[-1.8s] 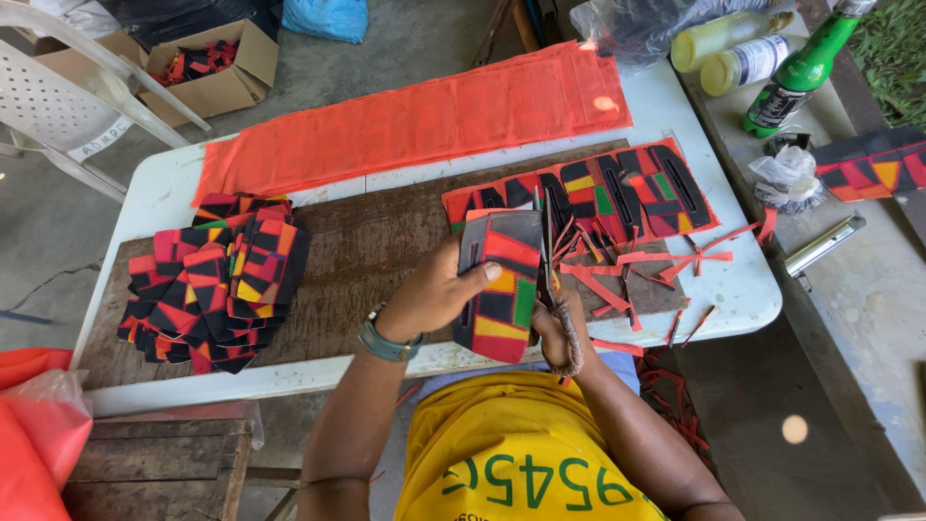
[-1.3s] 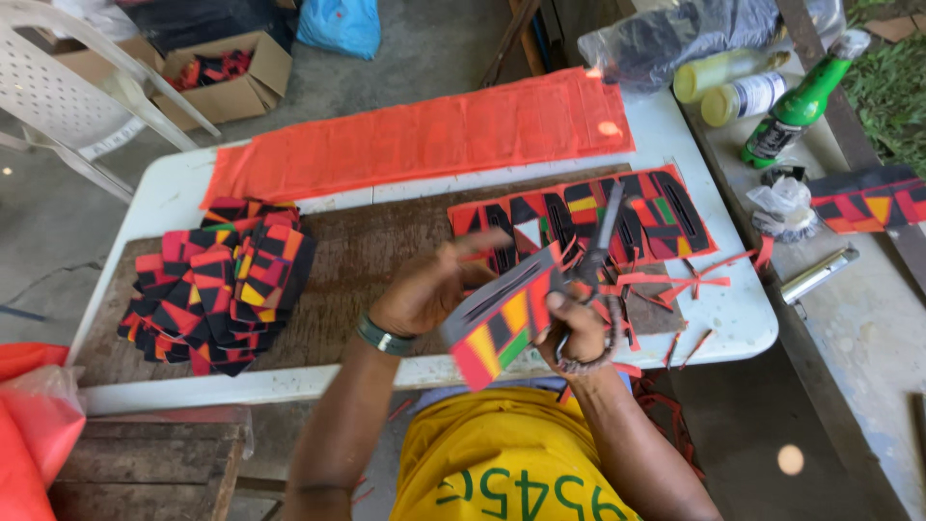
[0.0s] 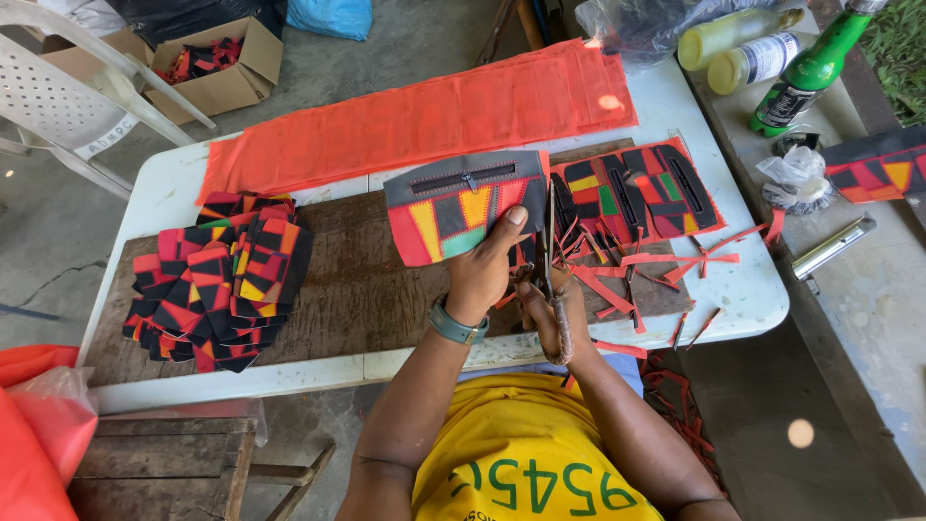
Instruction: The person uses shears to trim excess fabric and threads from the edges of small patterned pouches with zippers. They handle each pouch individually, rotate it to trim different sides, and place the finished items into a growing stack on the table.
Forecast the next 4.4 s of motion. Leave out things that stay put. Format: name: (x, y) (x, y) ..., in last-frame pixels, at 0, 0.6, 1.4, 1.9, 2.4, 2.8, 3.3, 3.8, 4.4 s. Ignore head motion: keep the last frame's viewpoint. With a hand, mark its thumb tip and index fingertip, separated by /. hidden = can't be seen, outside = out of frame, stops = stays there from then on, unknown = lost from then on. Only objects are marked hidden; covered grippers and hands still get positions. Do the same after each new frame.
large metal shears with wrapped handles: (547, 275) (551, 267) (581, 256) (579, 258) (540, 330) (538, 299) (530, 288) (522, 267) (505, 262)
patchwork zipper pouch with yellow and green patches: (466, 208) (476, 230) (422, 209) (382, 242) stops
strip of joined patchwork pouches: (600, 197) (600, 197) (600, 197) (585, 208) (605, 192) (599, 201) (591, 220) (582, 223) (559, 209)
left hand: (517, 215)/(513, 198) (522, 238)/(517, 223) (448, 249)/(445, 214) (485, 232)/(457, 222) (498, 205)/(503, 189) (486, 223)/(490, 201) (488, 250)/(494, 225) (476, 261)/(485, 243) (459, 266)/(467, 243)
right hand: (522, 282)/(518, 293) (529, 282)/(526, 274) (548, 263)/(551, 289) (574, 254)/(563, 277) (537, 361)/(518, 369) (532, 317)/(520, 334) (521, 310)/(506, 323) (511, 295)/(492, 308) (489, 289)/(476, 296)

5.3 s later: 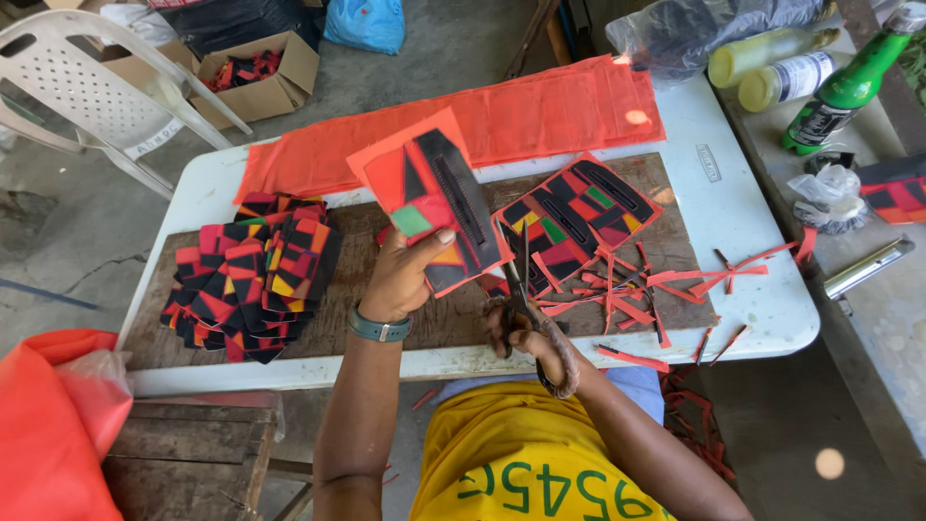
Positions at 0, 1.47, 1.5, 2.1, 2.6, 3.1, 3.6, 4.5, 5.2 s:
large metal shears with wrapped handles: (518, 297) (546, 292) (547, 292) (559, 288) (559, 288) (564, 283) (560, 282) (562, 269) (632, 212)
patchwork zipper pouch with red triangles and green patch: (434, 205) (477, 190) (473, 189) (493, 206) (495, 206) (504, 233) (507, 237) (506, 256) (522, 224)
left hand: (447, 236)/(441, 205) (488, 224)/(489, 194) (488, 223)/(490, 194) (505, 232)/(505, 224) (504, 229)/(508, 221) (513, 256)/(520, 245) (513, 255)/(521, 237) (508, 274)/(520, 247) (563, 259)/(559, 242)
right hand: (513, 343)/(488, 322) (532, 315)/(523, 319) (531, 314)/(524, 317) (540, 305)/(534, 298) (540, 309)/(531, 311) (536, 304)/(526, 303) (540, 306)/(546, 318) (541, 286)/(540, 306) (576, 242)/(567, 241)

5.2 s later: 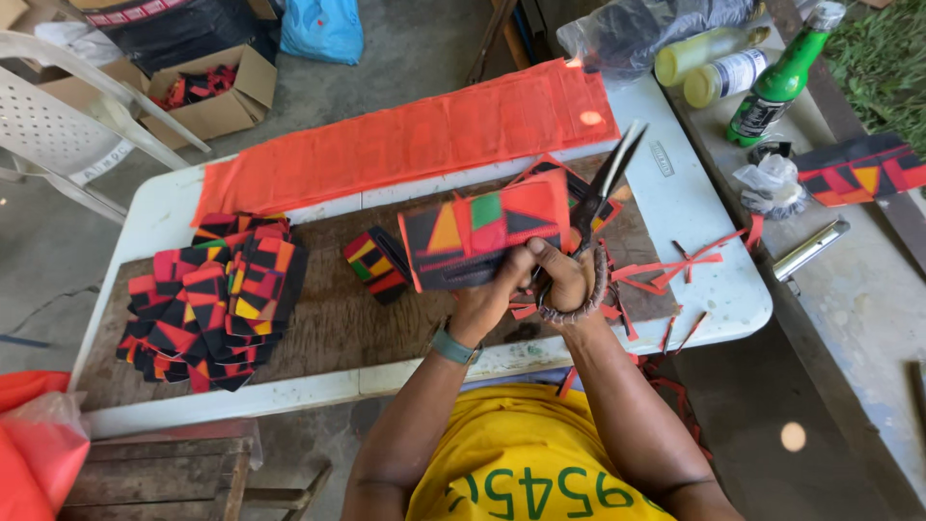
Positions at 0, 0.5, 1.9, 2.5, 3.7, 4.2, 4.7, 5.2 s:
large metal shears with wrapped handles: (587, 214) (535, 278) (607, 218) (589, 219) (530, 294) (537, 276) (540, 269) (559, 259)
patchwork zipper pouch with red triangles and green patch: (485, 232) (459, 211) (483, 210) (501, 236) (450, 210) (457, 219) (462, 222) (482, 243)
left hand: (526, 264)/(522, 248) (498, 224)/(496, 205) (503, 227)/(504, 208) (519, 232)/(510, 212) (496, 216)/(495, 209) (507, 226)/(506, 220) (508, 228)/(509, 219) (526, 253)/(529, 248)
right hand: (537, 246)/(529, 246) (515, 301)/(514, 291) (539, 239)/(560, 217) (544, 250)/(556, 248) (507, 314)/(505, 290) (517, 293)/(517, 301) (521, 293)/(518, 305) (532, 286)/(527, 284)

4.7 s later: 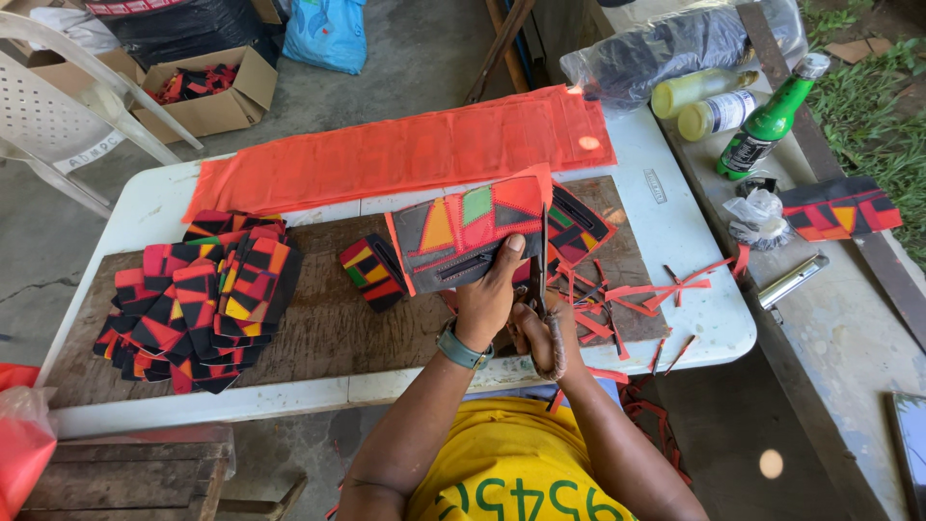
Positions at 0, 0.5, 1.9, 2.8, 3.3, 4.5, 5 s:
large metal shears with wrapped handles: (540, 284) (559, 274) (538, 298) (539, 299) (537, 300) (553, 303) (548, 307)
patchwork zipper pouch with red triangles and green patch: (469, 232) (487, 253) (472, 190) (473, 206) (484, 203) (500, 250) (502, 255)
left hand: (515, 241)/(514, 232) (531, 266)/(532, 262) (485, 232)/(486, 217) (487, 244)/(488, 228) (486, 231)/(491, 214) (501, 258)/(503, 241) (506, 273)/(509, 256)
right hand: (519, 306)/(516, 318) (532, 300)/(526, 297) (507, 318)/(507, 303) (512, 312)/(512, 317) (517, 322)/(512, 332) (521, 321)/(512, 325) (512, 306)/(513, 317)

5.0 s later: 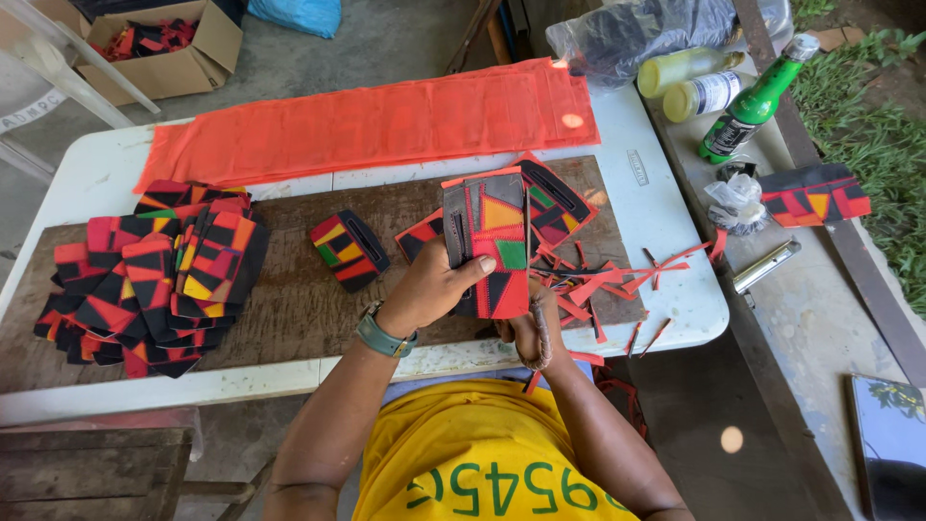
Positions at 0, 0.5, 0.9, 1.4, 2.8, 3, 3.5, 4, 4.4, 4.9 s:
large metal shears with wrapped handles: (532, 297) (540, 273) (536, 278) (543, 270) (521, 282) (513, 292) (515, 285) (521, 283) (519, 282) (529, 281)
patchwork zipper pouch with red triangles and green patch: (488, 243) (498, 279) (492, 285) (466, 294) (452, 236) (444, 232) (441, 236) (446, 232) (446, 224) (459, 248)
left hand: (492, 262)/(495, 245) (492, 256)/(492, 211) (487, 257)/(490, 211) (482, 269)/(488, 237) (490, 241)/(501, 229) (482, 234)/(493, 225) (481, 241)/(487, 235) (478, 240)/(486, 227) (483, 238)/(485, 229) (490, 260)/(495, 254)
right hand: (496, 295)/(497, 307) (522, 272)/(499, 261) (497, 300)/(488, 280) (518, 288)/(510, 300) (500, 307)/(485, 289) (492, 315)/(479, 298) (492, 303)/(487, 292) (497, 295)/(495, 303) (495, 297)/(491, 308) (503, 293)/(494, 299)

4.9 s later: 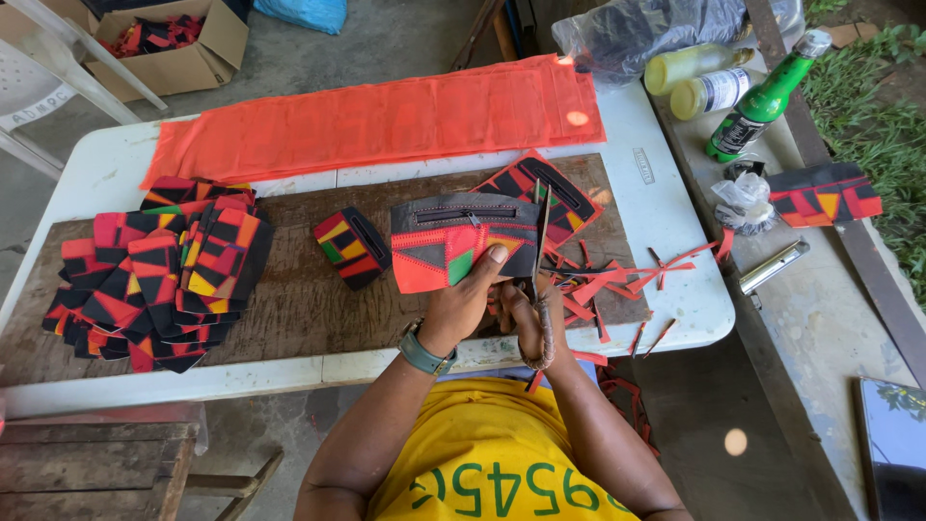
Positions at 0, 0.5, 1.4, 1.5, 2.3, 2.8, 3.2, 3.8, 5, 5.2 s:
large metal shears with wrapped handles: (535, 275) (571, 272) (546, 311) (526, 336) (540, 288) (531, 264) (533, 255) (510, 273) (505, 276) (512, 284)
patchwork zipper pouch with red triangles and green patch: (464, 240) (377, 216) (362, 243) stops
patchwork zipper pouch with white triangle: hidden hidden hidden hidden (497, 226) (491, 268) (448, 306) (393, 147) (428, 166) (445, 169)
strip of joined patchwork pouches: (535, 203) (535, 203) (559, 190) (562, 171) (569, 258) stops
left hand: (495, 252)/(501, 246) (406, 241)/(402, 231) (497, 205)/(500, 187) (506, 179)/(510, 159) (493, 229)/(500, 198) (490, 273)/(503, 241) (446, 303)/(469, 268) (419, 209)/(412, 173) (456, 204)/(460, 184) (464, 204)/(458, 193)
right hand: (508, 286)/(499, 292) (542, 283)/(529, 295) (536, 347)/(516, 342) (520, 373)/(498, 361) (518, 313)/(502, 317) (512, 287)/(499, 292) (505, 294)/(487, 280) (493, 312)/(476, 283) (485, 302)/(477, 305) (486, 298)/(479, 300)

